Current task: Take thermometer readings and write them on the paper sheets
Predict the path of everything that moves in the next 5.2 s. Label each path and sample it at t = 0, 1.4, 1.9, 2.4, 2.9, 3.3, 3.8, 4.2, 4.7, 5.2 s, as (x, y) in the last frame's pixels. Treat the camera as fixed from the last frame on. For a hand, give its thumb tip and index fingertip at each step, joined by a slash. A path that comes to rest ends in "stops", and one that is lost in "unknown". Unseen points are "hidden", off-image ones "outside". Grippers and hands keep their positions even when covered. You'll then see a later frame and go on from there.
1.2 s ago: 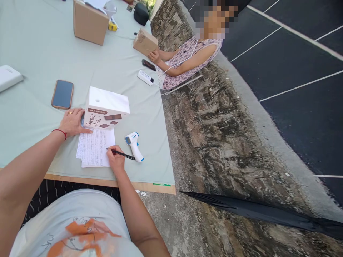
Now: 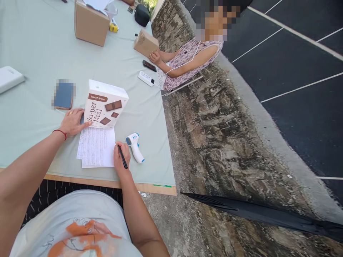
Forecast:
black pen: (122, 157) (97, 136) (97, 136) (97, 136) (97, 136) (97, 136) (97, 136) (101, 138) (128, 154) (125, 154)
white and blue infrared thermometer: (135, 146) (106, 128) (105, 129) (104, 129) (116, 137) (122, 142) (132, 142) (132, 146) stops
right hand: (116, 146)/(113, 144) (100, 128)/(98, 134) (98, 128)/(97, 132) (97, 129)/(97, 132) (107, 141)/(108, 141) (115, 145)/(115, 143) (121, 144)/(121, 139) (108, 143)/(106, 143) (110, 149)/(110, 149) (106, 151)/(106, 152)

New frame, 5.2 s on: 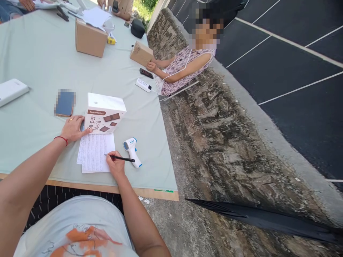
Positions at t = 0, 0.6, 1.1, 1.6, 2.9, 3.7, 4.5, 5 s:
black pen: (121, 158) (120, 158) (121, 158) (121, 158) (122, 158) (107, 150) (100, 146) (100, 146)
white and blue infrared thermometer: (132, 151) (132, 151) (132, 151) (132, 151) (132, 151) (132, 151) (118, 138) (105, 130)
white Super Meal box: (105, 115) (105, 115) (105, 115) (104, 115) (105, 115) (102, 112) (98, 112) (98, 107)
left hand: (93, 129)/(87, 121) (93, 129)/(87, 121) (93, 129)/(87, 121) (93, 129)/(88, 121) (93, 129)/(87, 121) (90, 125)/(86, 121) (87, 122)/(84, 124) (87, 116)/(85, 120)
right hand: (107, 156)/(107, 157) (107, 156)/(107, 157) (107, 156)/(107, 157) (107, 156)/(107, 158) (109, 156)/(110, 157) (115, 148)/(111, 144) (114, 141)/(114, 146) (100, 132)/(101, 136)

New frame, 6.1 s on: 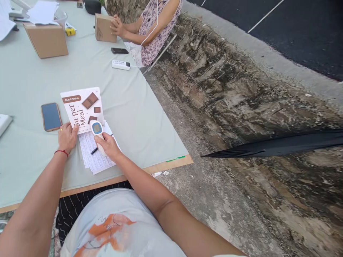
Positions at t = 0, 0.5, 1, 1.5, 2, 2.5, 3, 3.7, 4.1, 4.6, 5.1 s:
black pen: (95, 150) (95, 150) (95, 150) (101, 148) (126, 152) stops
white and blue infrared thermometer: (98, 133) (114, 139) (131, 134) (135, 137) stops
white Super Meal box: (83, 110) (81, 110) (84, 111) (89, 113) (97, 117) (97, 115) stops
left hand: (76, 124)/(77, 126) (75, 125)/(76, 126) (77, 126)/(77, 126) (81, 129)/(80, 127) (91, 137)/(82, 127) stops
right hand: (92, 135)/(95, 139) (106, 146)/(105, 146) (129, 140)/(132, 131) (112, 142)/(108, 143) (114, 151)/(115, 151) (112, 154)/(112, 155) stops

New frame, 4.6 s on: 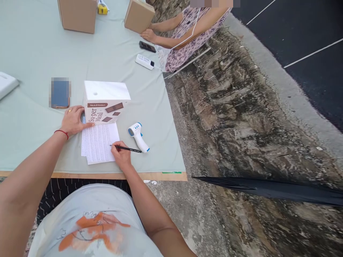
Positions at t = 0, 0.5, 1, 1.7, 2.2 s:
black pen: (127, 148) (126, 149) (127, 148) (117, 149) (104, 128)
white Super Meal box: (106, 103) (106, 102) (106, 102) (101, 98) (101, 98)
left hand: (94, 124)/(88, 111) (94, 124)/(87, 111) (94, 124)/(87, 111) (91, 116)/(87, 111) (91, 116)/(87, 113)
right hand: (112, 147)/(111, 147) (112, 147)/(111, 147) (113, 146)/(112, 147) (122, 141)/(116, 136) (127, 136)/(129, 129)

